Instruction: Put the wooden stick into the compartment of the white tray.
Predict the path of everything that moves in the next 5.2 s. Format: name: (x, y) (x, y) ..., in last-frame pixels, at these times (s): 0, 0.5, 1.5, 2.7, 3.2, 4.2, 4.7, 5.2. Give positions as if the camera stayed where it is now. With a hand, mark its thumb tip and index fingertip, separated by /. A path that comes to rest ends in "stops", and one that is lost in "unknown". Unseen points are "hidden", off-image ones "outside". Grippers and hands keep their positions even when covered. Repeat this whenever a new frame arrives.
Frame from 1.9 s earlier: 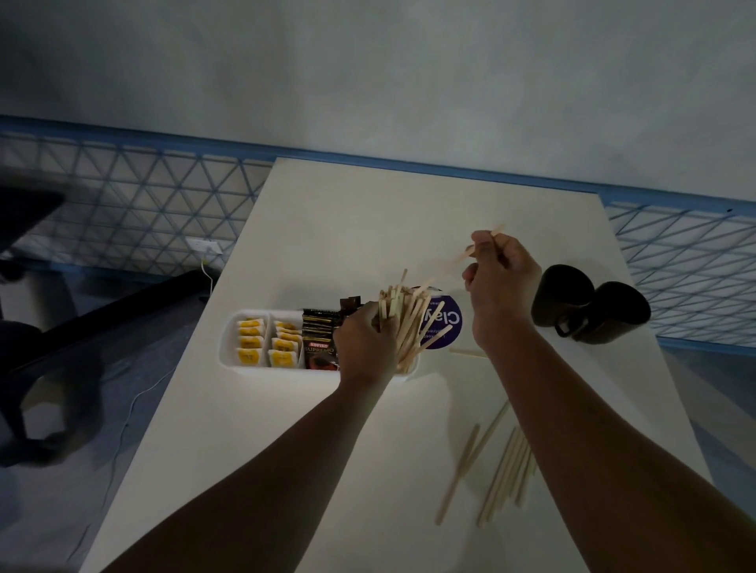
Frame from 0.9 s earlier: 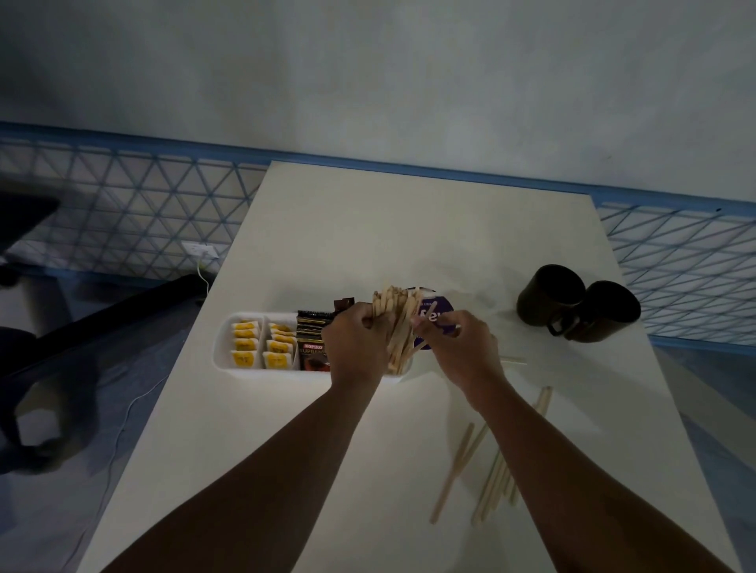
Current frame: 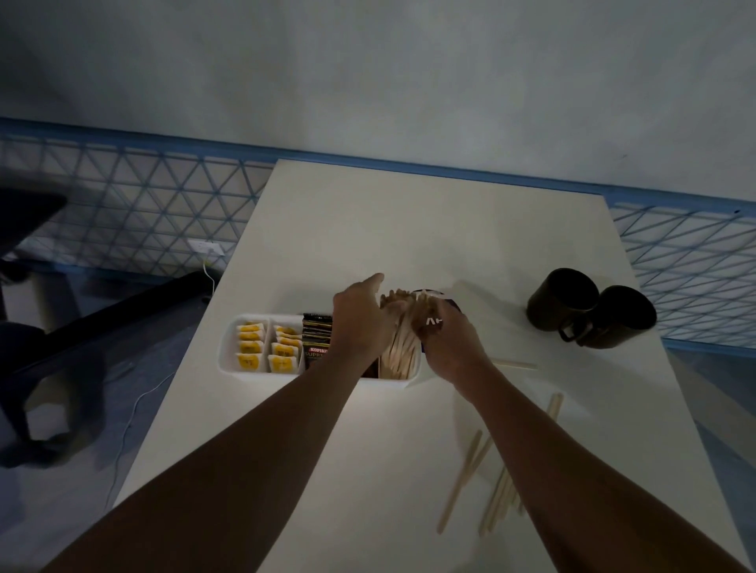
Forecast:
small bunch of wooden sticks: (500, 494) (500, 494) (500, 494) (558, 457) (568, 460) (577, 473) stops
few wooden sticks: (464, 473) (464, 473) (464, 473) (503, 431) (522, 442) (523, 439) hidden hidden
left hand: (406, 297)/(381, 270) (400, 298)/(403, 279) (485, 368)/(481, 369) (493, 428)/(485, 421) (524, 435)/(510, 426) (504, 448)/(491, 420) (507, 445)/(496, 418) (509, 452)/(495, 423)
right hand: (421, 324)/(412, 303) (410, 323)/(399, 309) (522, 382)/(511, 374) (551, 418)/(562, 411) (558, 452)/(562, 467) (551, 458)/(571, 455) (553, 456)/(564, 449) (545, 460)/(558, 449)

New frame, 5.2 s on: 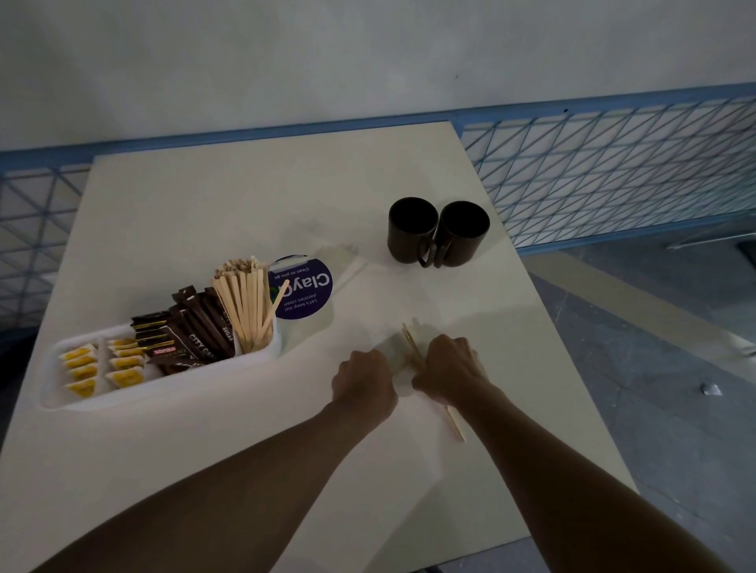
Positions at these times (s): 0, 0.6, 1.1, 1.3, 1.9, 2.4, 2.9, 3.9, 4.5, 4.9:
large bundle of wooden sticks: (244, 304) (244, 304) (244, 304) (244, 304) (244, 304) (244, 304) (244, 304) (244, 304) (237, 307) (224, 307)
small bunch of wooden sticks: (432, 378) (445, 364) (439, 362) (430, 362) (422, 378) (414, 361) (412, 345) (284, 243) (221, 264) hidden
few wooden sticks: hidden (400, 370) (407, 365) (404, 369) hidden hidden (371, 354) (212, 247) (186, 288) hidden
left hand: (385, 385)/(372, 363) (374, 366)/(372, 361) (393, 376)/(384, 352) (387, 378)/(384, 363) (395, 379)/(388, 369) (405, 379)/(396, 363) (369, 362)/(367, 363) (252, 266)/(266, 268) (219, 304)/(236, 299) (207, 290)/(222, 285)
right hand: (421, 381)/(430, 367) (448, 357)/(446, 363) (456, 376)/(451, 370) (436, 373)/(448, 373) (429, 385)/(435, 367) (430, 386)/(426, 367) (424, 361)/(425, 365) (312, 262)/(288, 255) (257, 289)/(231, 277) (230, 296)/(219, 286)

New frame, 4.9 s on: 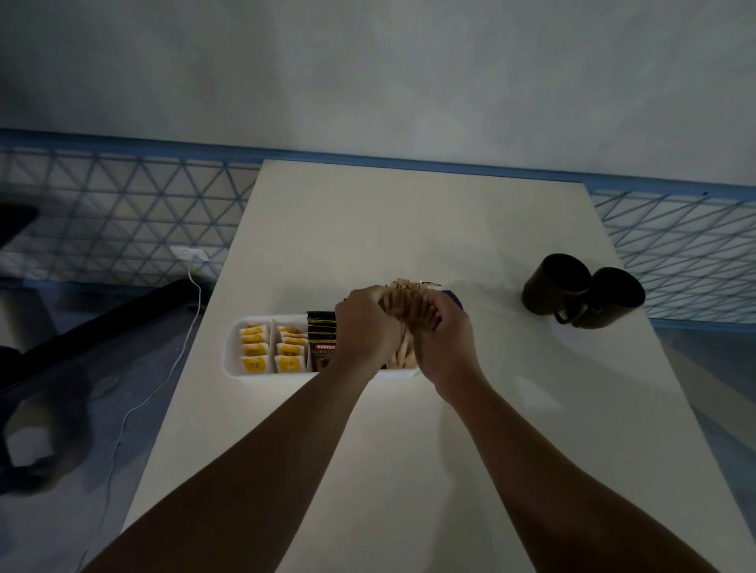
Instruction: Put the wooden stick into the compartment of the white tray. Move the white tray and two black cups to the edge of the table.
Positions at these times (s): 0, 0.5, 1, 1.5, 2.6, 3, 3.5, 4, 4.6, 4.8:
white compartment tray: (321, 346) (321, 346) (321, 346) (321, 346) (321, 346) (340, 349) (331, 346) (333, 323) (344, 206) (346, 187)
large bundle of wooden sticks: (405, 324) (408, 323) (414, 327) (402, 332) (400, 161) stops
left hand: (394, 305)/(403, 303) (386, 297)/(381, 274) (414, 294)/(419, 267) (409, 289)/(405, 282) (380, 265)/(378, 243) (314, 328)/(262, 291) (292, 380)/(237, 338) (288, 346)/(255, 310) (306, 222)/(282, 197) (309, 200)/(288, 179)
right hand: (408, 314)/(404, 303) (440, 299)/(445, 268) (437, 323)/(424, 322) (420, 318)/(407, 281) (416, 332)/(408, 309) (397, 375)/(410, 324) (390, 376)/(407, 332) (384, 358)/(407, 316) (389, 232)/(409, 200) (387, 212)/(405, 182)

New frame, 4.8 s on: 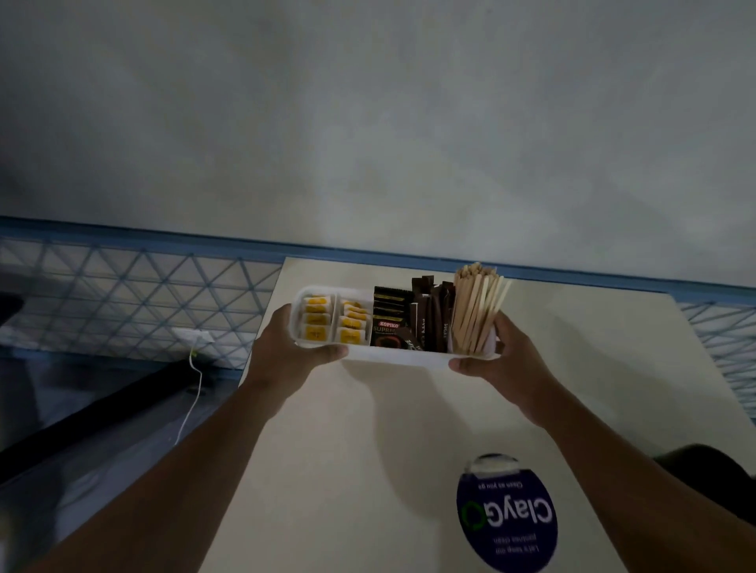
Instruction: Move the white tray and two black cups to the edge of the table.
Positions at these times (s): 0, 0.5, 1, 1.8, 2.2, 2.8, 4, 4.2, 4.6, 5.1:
white compartment tray: (395, 330) (387, 299) (387, 300) (381, 302) stops
black cup: (703, 470) (703, 470) (703, 470) (703, 470) (703, 470) (685, 477) (538, 409) (503, 382) (488, 332) (496, 303)
black cup: outside outside outside outside outside outside (650, 452) (614, 414) (577, 349) (561, 311)
left hand: (347, 352)/(320, 321) (350, 315)/(326, 293) (345, 317)/(293, 283) (566, 470)/(556, 452) outside/(712, 568) outside (584, 467)/(582, 476) (540, 428)/(542, 442) (517, 360)/(519, 369) (521, 318)/(523, 325)
right hand: (450, 366)/(470, 318) (435, 328)/(450, 289) (446, 329)/(474, 288) (649, 470)/(644, 453) outside outside (693, 509)/(666, 522) (649, 461)/(629, 478) (601, 374)/(588, 389) (582, 325)/(568, 336)

